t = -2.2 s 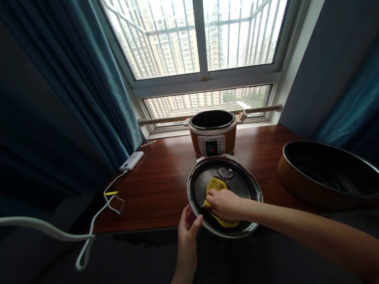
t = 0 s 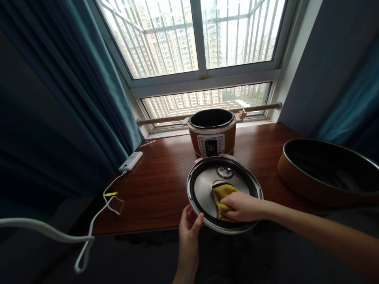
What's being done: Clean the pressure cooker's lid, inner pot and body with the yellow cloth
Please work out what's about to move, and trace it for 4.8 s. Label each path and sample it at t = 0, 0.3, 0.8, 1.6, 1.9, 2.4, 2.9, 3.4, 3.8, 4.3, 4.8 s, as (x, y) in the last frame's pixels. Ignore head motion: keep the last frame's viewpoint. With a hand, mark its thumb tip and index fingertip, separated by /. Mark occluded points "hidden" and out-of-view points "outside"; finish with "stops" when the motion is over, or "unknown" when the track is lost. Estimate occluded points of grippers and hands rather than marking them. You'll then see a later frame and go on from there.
yellow cloth: (224, 200) (230, 197) (213, 183) (216, 203) (215, 209) (235, 197) (229, 202) (198, 171) (190, 170) (191, 211) (205, 212)
left hand: (202, 211)/(195, 203) (201, 212)/(195, 203) (203, 213)/(196, 202) (201, 215)/(195, 204) (200, 213)/(194, 205) (197, 208)/(194, 201) (201, 212)/(189, 186) (193, 177)/(197, 170) (192, 176)/(192, 168) (201, 225)/(192, 210) (218, 229)/(214, 214)
right hand: (225, 213)/(228, 214) (223, 202)/(227, 201) (203, 181)/(205, 180) (206, 189)/(208, 196) (211, 215)/(213, 217) (234, 192)/(235, 195) (230, 195)/(225, 190) (245, 218)/(248, 195) (240, 219)/(244, 196) (239, 219)/(242, 197) (240, 219)/(241, 201)

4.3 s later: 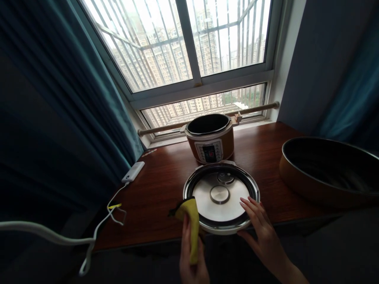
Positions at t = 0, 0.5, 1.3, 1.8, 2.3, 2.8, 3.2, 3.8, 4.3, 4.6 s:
yellow cloth: (189, 222) (203, 222) (187, 177) (200, 164) (184, 185) (208, 230) (241, 243) (314, 233) (246, 213) (264, 176)
left hand: (199, 236)/(191, 221) (217, 240)/(211, 224) (187, 181)/(192, 177) (197, 166)/(200, 159) (189, 186)/(194, 183) (212, 231)/(203, 217) (236, 239)/(225, 224) (207, 221)/(207, 223) (204, 214)/(198, 212) (203, 220)/(196, 214)
right hand: (240, 228)/(241, 204) (241, 228)/(241, 208) (242, 230)/(243, 210) (240, 228)/(241, 211) (242, 229)/(242, 212) (240, 227)/(238, 211) (253, 227)/(257, 204) (277, 245)/(273, 228) (255, 226)/(247, 209) (269, 185)/(265, 177)

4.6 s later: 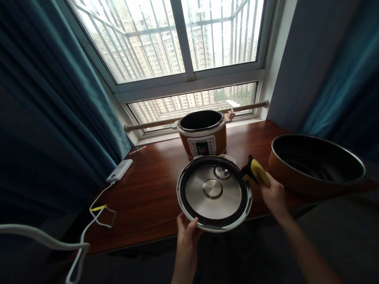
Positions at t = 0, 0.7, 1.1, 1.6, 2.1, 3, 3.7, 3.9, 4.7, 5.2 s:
pressure cooker lid: (214, 192) (211, 193) (213, 192) (198, 217) (185, 208) (210, 198) stops
yellow cloth: (256, 171) (252, 192) (245, 214) (248, 238) (233, 224) (253, 215) (235, 200) (233, 191) (222, 166) (229, 210)
left hand: (197, 217)/(189, 211) (193, 219)/(187, 214) (178, 214)/(188, 207) unknown
right hand: (260, 179)/(256, 172) (242, 193)/(242, 190) (239, 199)/(239, 201) (235, 225)/(232, 229) (243, 211)/(233, 210) (263, 211)/(256, 208) (233, 213)/(230, 198) (229, 203)/(225, 190) (222, 167)/(219, 168) (226, 226)/(220, 212)

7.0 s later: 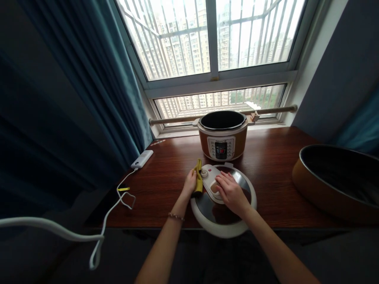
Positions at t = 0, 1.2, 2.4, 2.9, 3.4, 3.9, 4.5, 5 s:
yellow cloth: (198, 179) (221, 171) (226, 192) (218, 210) (209, 203) (239, 192) (255, 192) (237, 169)
left hand: (196, 171)/(199, 169) (223, 167)/(223, 169) (228, 199)/(232, 194) (218, 217)/(221, 208) (212, 210)/(213, 203) (247, 194)/(247, 194) (226, 193)/(219, 181) (224, 193)/(219, 183)
right hand: (218, 187)/(214, 179) (244, 187)/(240, 179) (245, 187)/(242, 179) (245, 188)/(242, 179) (245, 188)/(242, 179) (250, 184)/(243, 180) (230, 196)/(238, 181) (231, 177)/(223, 173)

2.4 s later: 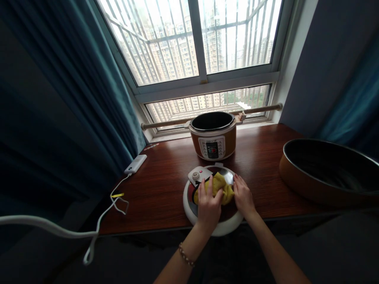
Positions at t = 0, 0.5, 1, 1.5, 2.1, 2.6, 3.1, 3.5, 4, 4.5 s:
yellow cloth: (217, 189) (210, 206) (201, 201) (229, 188) (244, 186) (227, 166) (233, 171) (244, 204) (187, 204) (220, 217)
left hand: (218, 195)/(223, 190) (210, 212)/(213, 204) (204, 207)/(205, 201) (237, 189)/(237, 189) (216, 190)/(210, 179) (215, 190)/(210, 181) (216, 189)/(211, 183) stops
right hand: (235, 183)/(233, 175) (235, 183)/(233, 176) (235, 184)/(233, 176) (240, 180)/(234, 176) (221, 192)/(229, 178) (222, 174)/(214, 171) (228, 175)/(222, 171) (240, 220)/(227, 206) (189, 224)/(184, 217) (220, 244)/(207, 241)

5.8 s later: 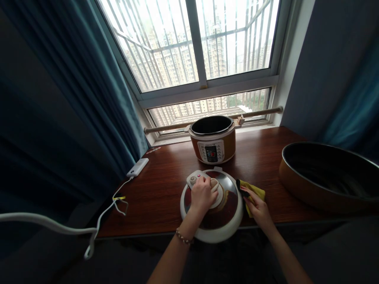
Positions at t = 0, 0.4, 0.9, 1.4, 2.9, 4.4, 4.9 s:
pressure cooker lid: (211, 204) (194, 197) (156, 196) (153, 197) (148, 198) stops
yellow cloth: (252, 196) (251, 196) (250, 196) (250, 195) (235, 117) (251, 130) (251, 129)
pressure cooker body: (213, 140) (213, 140) (213, 140) (213, 140) (212, 139) (218, 161) (218, 163)
left hand: (214, 190)/(212, 184) (189, 180)/(185, 176) (156, 178)/(147, 177) (154, 179)/(146, 180) (187, 127)/(187, 130) unknown
right hand: (245, 198)/(241, 189) (245, 198)/(240, 189) (243, 199)/(239, 190) (243, 198)/(239, 190) (235, 119)/(237, 115) (252, 132)/(253, 126) (251, 131)/(250, 126)

